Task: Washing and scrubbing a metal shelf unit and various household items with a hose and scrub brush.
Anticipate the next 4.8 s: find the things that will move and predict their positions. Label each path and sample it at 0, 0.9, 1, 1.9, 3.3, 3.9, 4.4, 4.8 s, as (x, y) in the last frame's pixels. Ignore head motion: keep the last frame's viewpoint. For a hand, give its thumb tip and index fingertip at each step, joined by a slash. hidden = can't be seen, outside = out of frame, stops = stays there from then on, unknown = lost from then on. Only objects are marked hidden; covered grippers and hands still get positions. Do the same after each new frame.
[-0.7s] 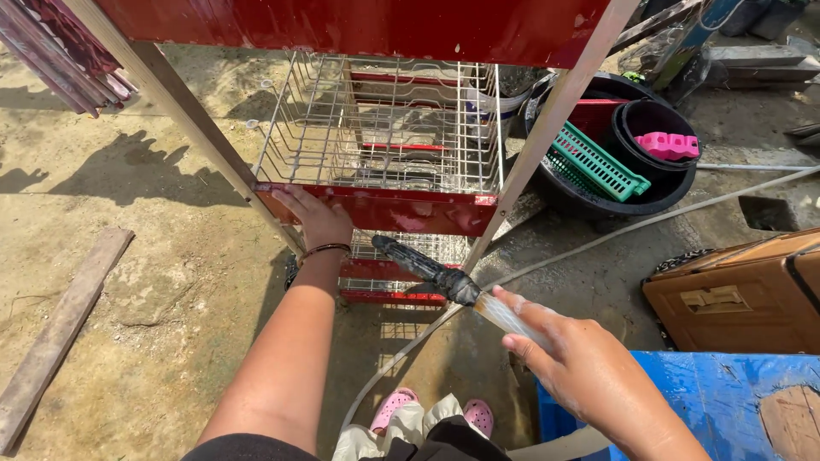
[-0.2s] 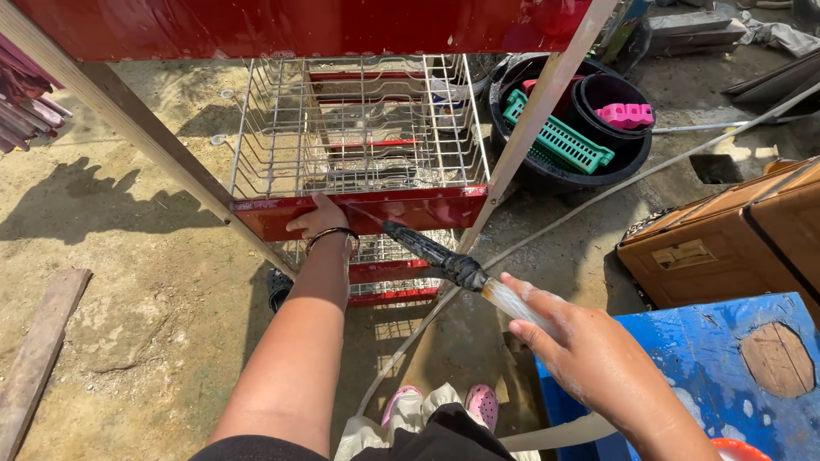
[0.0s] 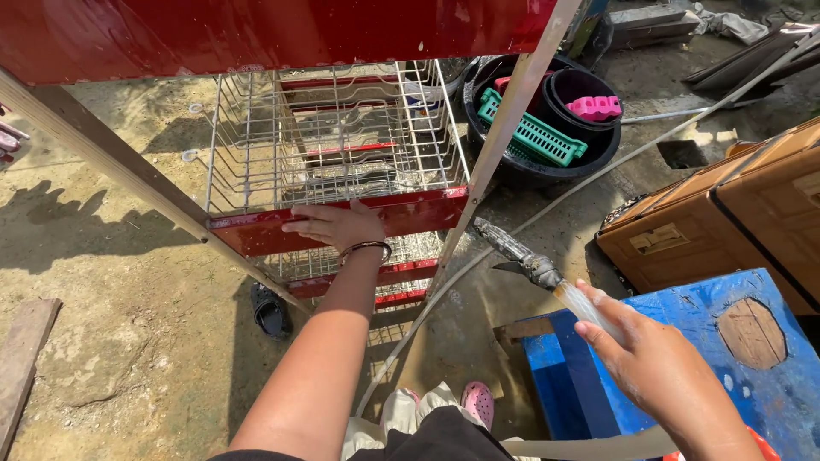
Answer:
translucent hose with black spray nozzle: (566, 293) (549, 268) (529, 277) (465, 269) (486, 346) outside outside outside
left hand: (351, 199)/(292, 218) (467, 179)/(480, 200) (470, 192)/(484, 204) (406, 186)/(401, 196) (523, 363)/(500, 329) outside outside outside
right hand: (572, 327)/(575, 285) (564, 300)/(564, 263) (563, 290)/(544, 272) (500, 278)/(476, 296) outside outside outside outside

